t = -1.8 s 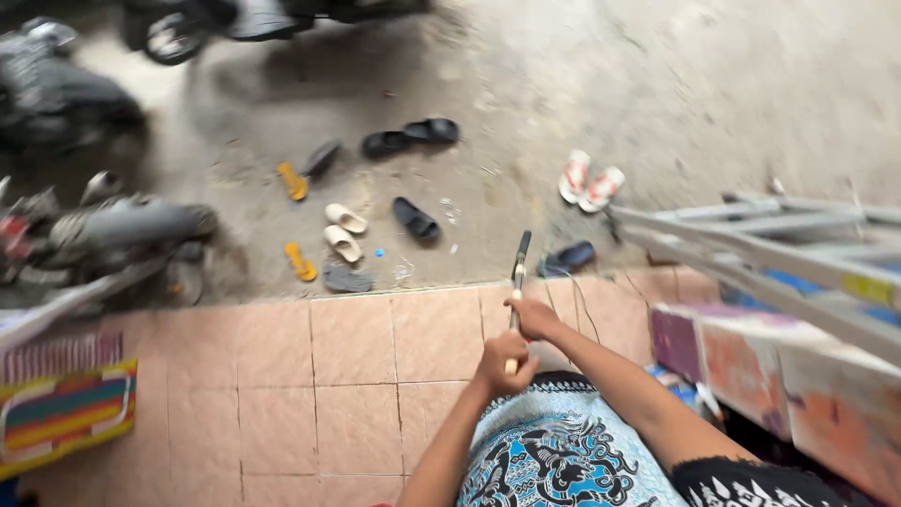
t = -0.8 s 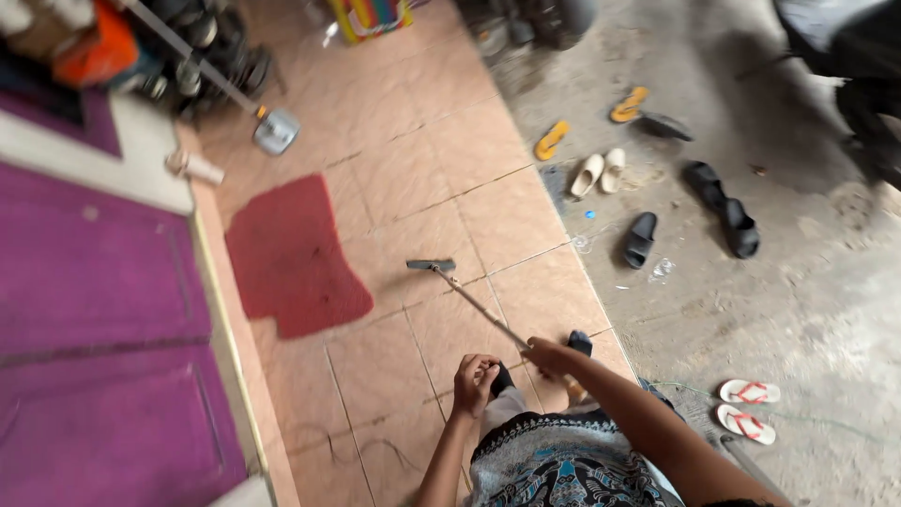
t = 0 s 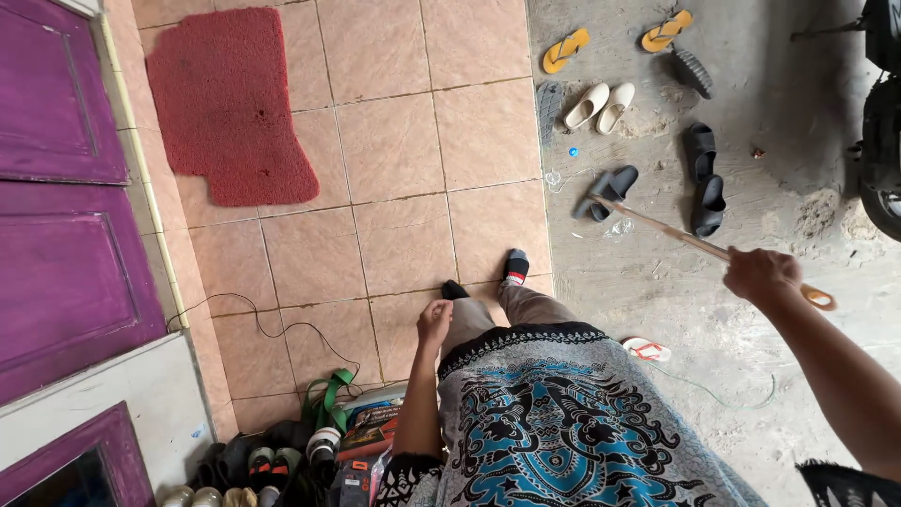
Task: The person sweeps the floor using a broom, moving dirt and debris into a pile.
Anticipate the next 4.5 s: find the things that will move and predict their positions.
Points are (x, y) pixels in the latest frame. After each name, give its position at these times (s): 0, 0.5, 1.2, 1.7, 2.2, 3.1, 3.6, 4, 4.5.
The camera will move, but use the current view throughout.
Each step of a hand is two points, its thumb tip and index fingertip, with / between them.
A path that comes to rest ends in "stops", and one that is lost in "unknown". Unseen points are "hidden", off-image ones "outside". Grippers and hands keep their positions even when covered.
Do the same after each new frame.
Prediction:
long-handled broom with small gray head: (681, 237) (483, 237) (539, 250) (563, 252) (376, 257) (662, 223) (508, 201) (433, 221) (558, 227)
left hand: (451, 301)/(451, 303) (417, 326)/(421, 327) (400, 364)/(405, 359) (417, 326)/(419, 327) (418, 333)/(423, 333) (485, 280)/(486, 281) (491, 307)/(491, 302) (488, 341)/(491, 336) (453, 385)/(455, 382)
right hand: (733, 270)/(730, 251) (573, 276)/(564, 254) (634, 276)/(618, 256) (657, 317)/(648, 285) (452, 280)/(443, 263) (775, 271)/(763, 254) (618, 238)/(591, 221) (517, 237)/(498, 216) (676, 249)/(647, 233)

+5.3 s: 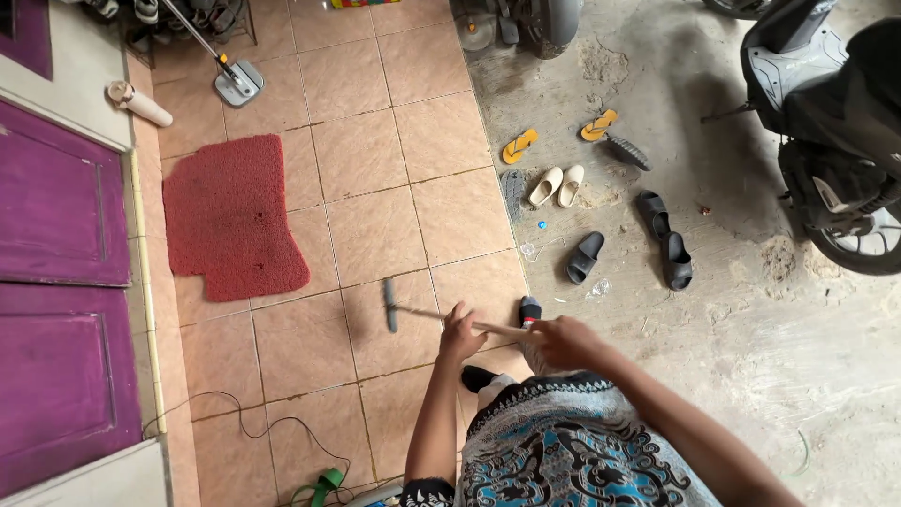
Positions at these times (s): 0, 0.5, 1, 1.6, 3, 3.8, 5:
long-handled broom with small gray head: (450, 318) (467, 312) (559, 221) (409, 236) (370, 187) (501, 102) (423, 174)
left hand: (488, 334)/(477, 308) (502, 311)/(488, 322) (585, 244)/(570, 254) (456, 251)/(446, 260) (408, 197)/(399, 205) (529, 117)/(522, 125) (454, 182)/(447, 189)
right hand: (544, 343)/(530, 335) (518, 311)/(501, 304) (567, 252)/(568, 248) (464, 228)/(484, 235) (408, 164)/(414, 167) (512, 129)/(516, 130) (451, 163)/(461, 163)

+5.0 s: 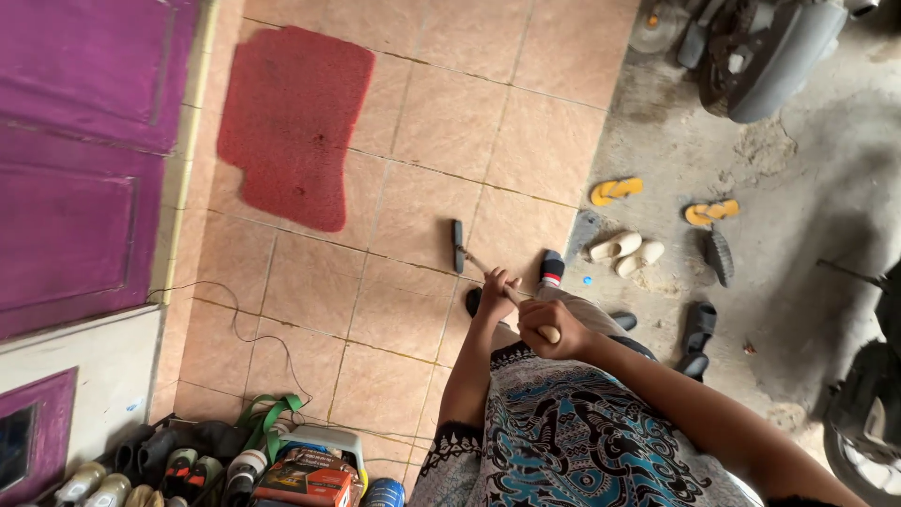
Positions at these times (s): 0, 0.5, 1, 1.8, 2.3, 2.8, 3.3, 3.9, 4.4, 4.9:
long-handled broom with small gray head: (493, 279) (598, 247) (466, 198) (485, 169) (592, 173) (543, 158) (500, 152) (607, 184) (466, 131) (525, 135)
left hand: (520, 278)/(510, 278) (617, 270)/(608, 268) (497, 234)/(487, 212) (512, 192)/(514, 180) (616, 201)/(618, 196) (552, 195)/(558, 182) (514, 197)/(497, 176) (479, 232)/(472, 232) (463, 228)/(459, 227) (469, 235)/(464, 234)
right hand: (525, 333)/(535, 341) (632, 306)/(639, 315) (520, 244)/(529, 227) (533, 180)/(531, 190) (653, 189)/(650, 198) (617, 217)/(604, 205) (578, 194)/(571, 175) (701, 252)/(688, 234) (541, 171)/(528, 158) (615, 170)/(603, 160)

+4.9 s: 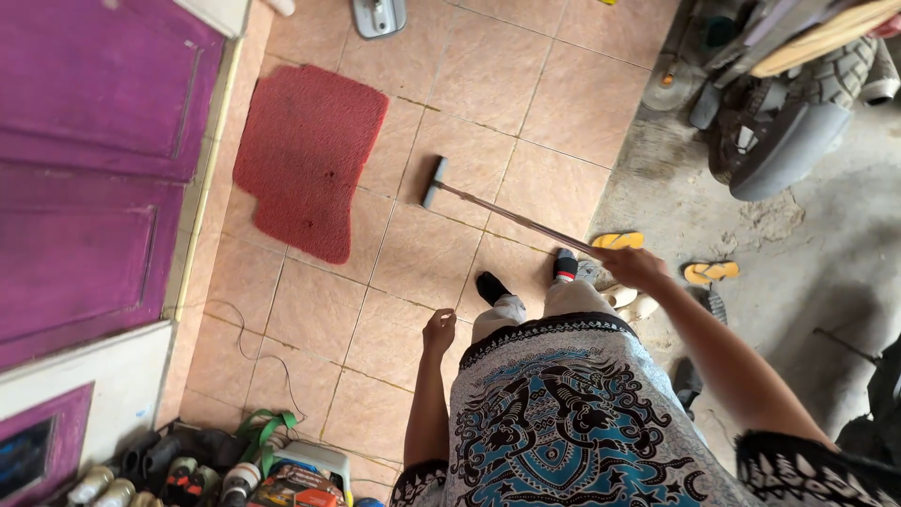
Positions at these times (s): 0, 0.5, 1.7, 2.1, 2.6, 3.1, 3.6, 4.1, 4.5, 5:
long-handled broom with small gray head: (518, 218) (695, 273) (690, 207) (715, 206) (683, 167) (532, 167) (628, 204) (581, 243) (467, 239) (571, 239)
left hand: (456, 310)/(453, 306) (521, 257)/(516, 256) (522, 282)/(516, 280) (541, 260)/(537, 255) (490, 281)/(487, 276) (475, 337)/(471, 331) (479, 318)/(477, 311) (547, 281)/(539, 248) (493, 255)/(488, 239) (587, 260)/(574, 257)
right hand: (600, 265)/(590, 251) (799, 356)/(786, 344) (789, 266)/(766, 256) (773, 252)/(782, 227) (724, 146)/(719, 170) (568, 161)/(565, 176) (664, 200)/(654, 209) (624, 263)/(625, 274) (529, 262)/(522, 268) (615, 282)/(618, 291)

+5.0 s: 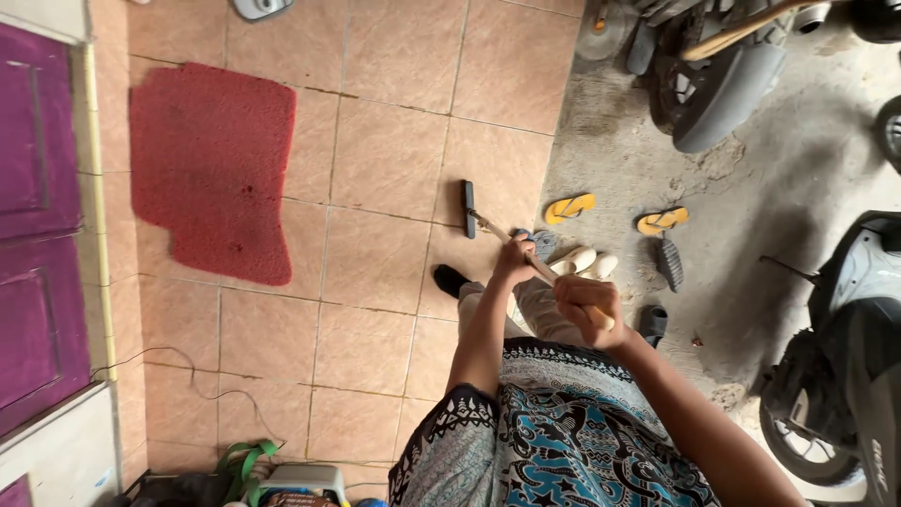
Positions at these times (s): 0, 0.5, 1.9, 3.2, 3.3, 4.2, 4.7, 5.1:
long-handled broom with small gray head: (518, 249) (603, 244) (459, 254) (210, 263) (180, 259) (263, 271) (250, 303) (282, 282)
left hand: (540, 259)/(526, 257) (611, 254)/(598, 248) (405, 331)/(401, 321) (253, 301)/(229, 281) (236, 271)/(199, 251) (164, 257)/(173, 253) (253, 300)/(291, 266) (298, 310)/(308, 306)
right hand: (567, 309)/(572, 319) (629, 316)/(638, 323) (444, 255)/(443, 255) (210, 263)/(225, 265) (184, 270)/(198, 272) (316, 315)/(340, 322) (268, 337)/(288, 335) (278, 303)/(285, 308)

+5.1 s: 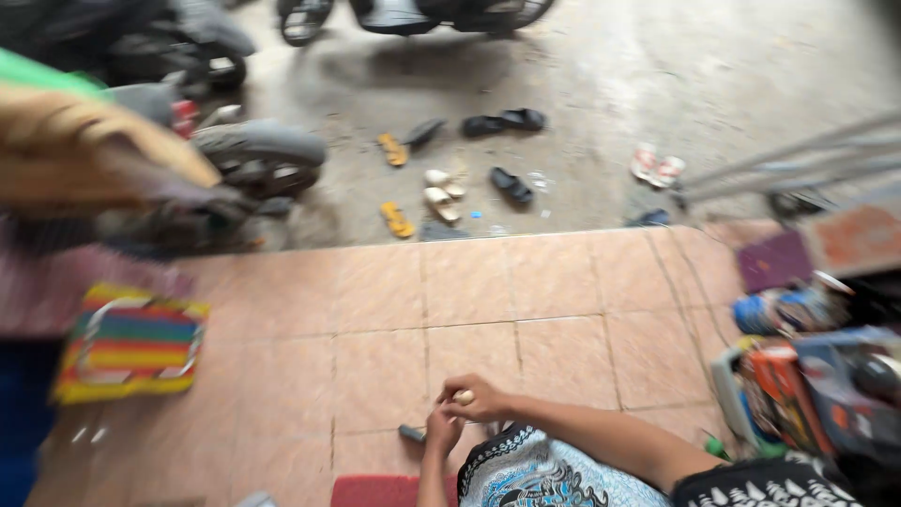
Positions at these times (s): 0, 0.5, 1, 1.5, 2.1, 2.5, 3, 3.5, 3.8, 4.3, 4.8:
long-handled broom with small gray head: (438, 418) (435, 362) (424, 292) (424, 219) (433, 134) (416, 285) (409, 344) (395, 363) (319, 379) (280, 415) (334, 307)
left hand: (469, 404)/(468, 398) (461, 342)/(457, 340) (437, 275)/(441, 286) (446, 231)/(447, 237) (460, 155)/(456, 165) (442, 280)/(425, 281) (464, 369)/(457, 376) (437, 416)/(435, 418) (426, 436)/(430, 436) (395, 426)/(397, 427) (435, 410)/(437, 409)
right hand: (443, 412)/(451, 408) (429, 360)/(447, 361) (396, 290)/(413, 289) (412, 195)/(415, 198) (451, 129)/(466, 128) (441, 239)/(443, 247) (411, 284)/(410, 270) (408, 281)/(397, 288) (344, 298)/(332, 305) (309, 335)/(296, 344) (367, 235)/(357, 237)

